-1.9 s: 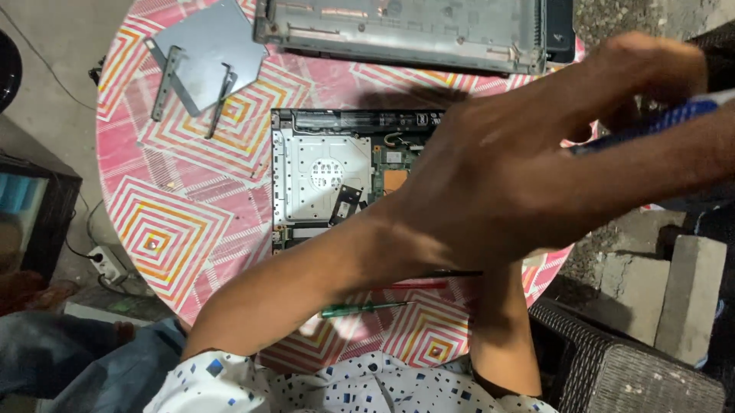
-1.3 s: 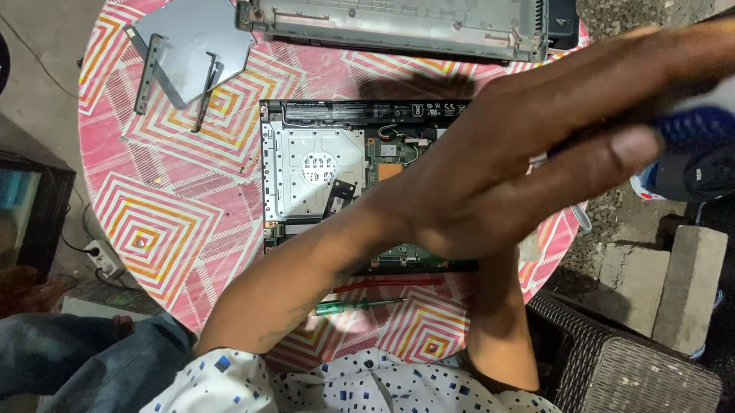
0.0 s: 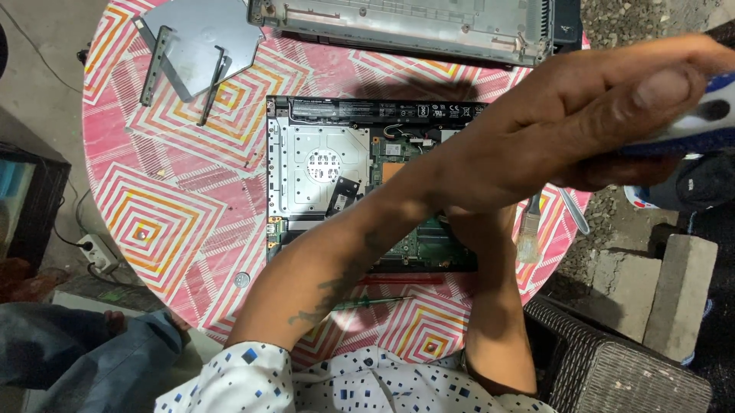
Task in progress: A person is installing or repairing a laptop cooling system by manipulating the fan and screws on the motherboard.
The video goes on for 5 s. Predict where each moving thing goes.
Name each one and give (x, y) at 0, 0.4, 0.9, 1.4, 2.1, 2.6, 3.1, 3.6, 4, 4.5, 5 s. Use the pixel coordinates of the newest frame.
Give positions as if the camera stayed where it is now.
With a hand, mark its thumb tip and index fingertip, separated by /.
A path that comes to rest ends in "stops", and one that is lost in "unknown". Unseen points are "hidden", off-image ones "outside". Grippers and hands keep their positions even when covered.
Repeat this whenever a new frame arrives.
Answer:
long screwdriver with blue and white handle: (678, 128) (664, 122) (596, 142) (569, 149) (563, 147) (554, 130) (532, 121) (545, 136) (548, 138) (550, 137) (559, 167)
left hand: (667, 96)/outside (584, 84)/(647, 39) (397, 190)/(416, 184) (389, 190)/(394, 185) (395, 195)/(401, 181) (387, 189)/(398, 184) (385, 194)/(397, 188) (368, 169)/(380, 161) (365, 167)/(376, 160) (395, 197)/(400, 182) (389, 187)/(392, 183)
right hand: (472, 179)/(491, 205) (463, 178)/(483, 205) (464, 175)/(454, 183) (454, 172)/(443, 175) (436, 177)/(429, 181) (435, 177)/(426, 181) (447, 173)/(436, 181) (469, 165)/(454, 173) (466, 165)/(455, 175) (450, 167)/(442, 177) (427, 174)/(422, 183)

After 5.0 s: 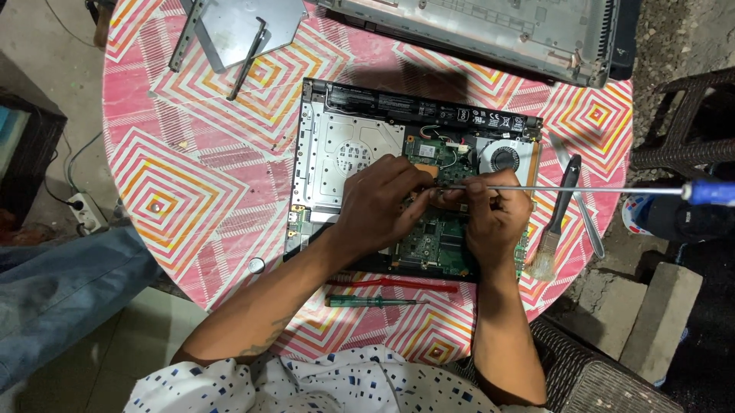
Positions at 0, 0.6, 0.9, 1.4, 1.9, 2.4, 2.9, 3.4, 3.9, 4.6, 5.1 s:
long screwdriver with blue and white handle: (614, 190) (591, 225) (588, 224) (612, 203) (610, 192) (612, 192) (617, 160) (623, 163) (611, 165) (591, 182) (597, 201)
left hand: (431, 187)/(433, 184) (423, 180)/(419, 179) (417, 182)/(415, 179) (400, 177)/(398, 182) (410, 177)/(421, 171) (411, 180)/(435, 164) (411, 191)/(440, 179) (425, 204)/(449, 180) (389, 189)/(412, 197) stops
right hand: (471, 179)/(461, 187) (462, 185)/(451, 191) (460, 182)/(450, 190) (510, 183)/(486, 188) (519, 181)/(501, 184) (509, 180)/(492, 185) (509, 179)/(487, 177) (525, 179)/(500, 181) (491, 184)/(470, 189) (460, 189)/(444, 198) (437, 196)/(429, 205)

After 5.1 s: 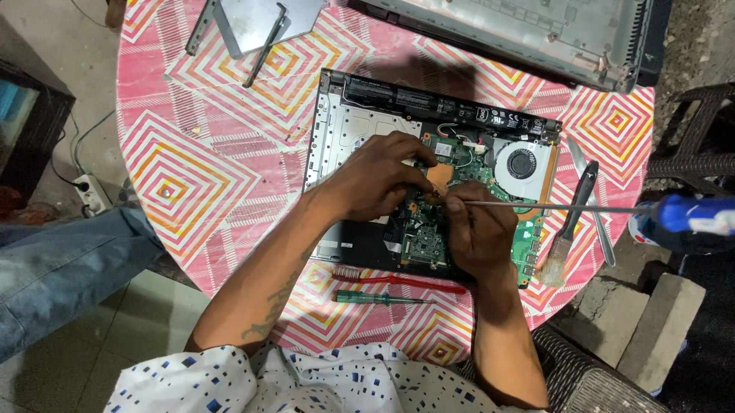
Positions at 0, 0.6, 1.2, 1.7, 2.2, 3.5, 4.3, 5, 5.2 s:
long screwdriver with blue and white handle: (620, 210) (633, 198) (626, 197) (636, 202) (631, 207) (616, 200) (603, 213) (611, 225) (616, 222)
left hand: (405, 190)/(426, 197) (407, 199)/(412, 201) (418, 194)/(424, 191) (436, 191)/(438, 188) (429, 191)/(428, 191) (417, 189)/(429, 170) stops
right hand: (454, 196)/(444, 204) (525, 189)/(503, 189) (521, 193)/(498, 194) (528, 190)/(499, 191) (515, 191)/(492, 194) (491, 198)/(470, 202) (470, 201)/(456, 201) (448, 199)/(442, 203) (442, 196)/(439, 202)

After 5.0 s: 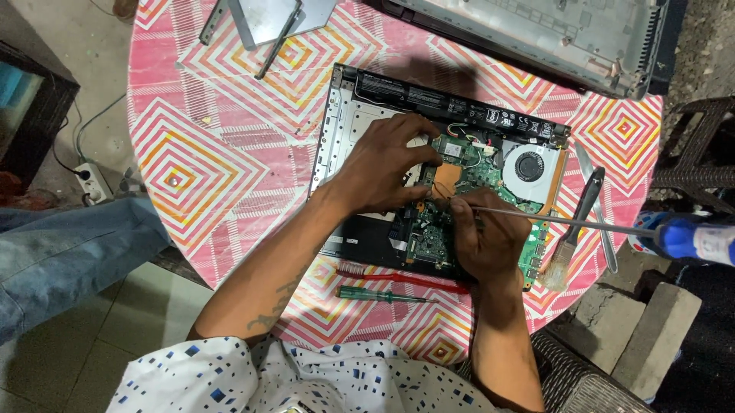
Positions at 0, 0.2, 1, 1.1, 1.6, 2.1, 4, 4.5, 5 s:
long screwdriver with blue and white handle: (620, 229) (626, 227) (623, 202) (625, 197) (619, 184) (609, 177) (623, 198) (607, 200) (616, 204)
left hand: (426, 188)/(435, 166) (427, 189)/(436, 166) (511, 213)/(505, 198) (499, 212)/(512, 194) (508, 226)/(526, 190) (498, 208)/(523, 187) (480, 211)/(497, 198) (477, 214)/(492, 202) (478, 216)/(491, 200)
right hand: (457, 198)/(451, 203) (451, 195)/(447, 201) (466, 205)/(475, 212) (469, 206)/(479, 213) (461, 210)/(467, 201) (458, 203)/(476, 223) outside unknown

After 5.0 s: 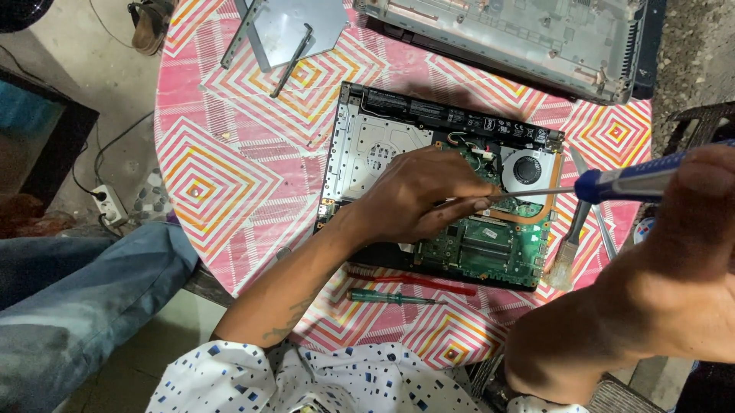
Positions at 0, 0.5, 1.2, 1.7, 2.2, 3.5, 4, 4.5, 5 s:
long screwdriver with blue and white handle: (603, 186) (551, 79) (542, 98) (572, 109) (555, 102) (542, 103) (518, 94) (611, 181) (608, 190)
left hand: (481, 207)/(492, 192) (463, 178)/(477, 171) (455, 158)/(470, 160) (433, 199)/(440, 193) (432, 199)/(434, 199) (429, 205)/(429, 197) (421, 187)/(419, 191) (414, 172)/(417, 173) (419, 175)/(423, 175)
right hand: (733, 174)/(685, 165) (549, 176)/(527, 189) (455, 195)/(444, 209) (466, 184)/(452, 188) (458, 186)/(448, 189) (458, 186)/(444, 191) (453, 190)/(442, 201) (488, 184)/(481, 185) (492, 181)/(488, 181)

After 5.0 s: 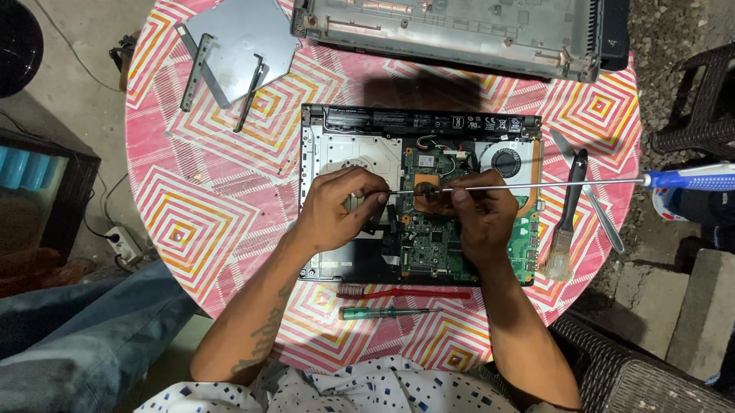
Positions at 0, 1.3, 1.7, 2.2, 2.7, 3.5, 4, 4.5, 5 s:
long screwdriver with blue and white handle: (580, 182) outside (725, 223) (703, 217) (721, 233) (723, 238) (725, 235) outside (687, 295)
left hand: (385, 193)/(388, 192) (495, 227)/(527, 187) (502, 227)/(516, 185) (501, 223)/(518, 182) (500, 228)/(516, 184) (499, 191)/(535, 164) (495, 190)/(522, 174) (489, 215)/(506, 184) (467, 226)/(464, 202)
right hand: (461, 187)/(459, 186) (618, 220)/(592, 218) (589, 202)/(571, 202) (581, 198)/(563, 199) (591, 207)/(576, 208) (604, 211)/(590, 212) (601, 204)/(583, 208) (639, 247)/(615, 239) (575, 257)/(557, 257)

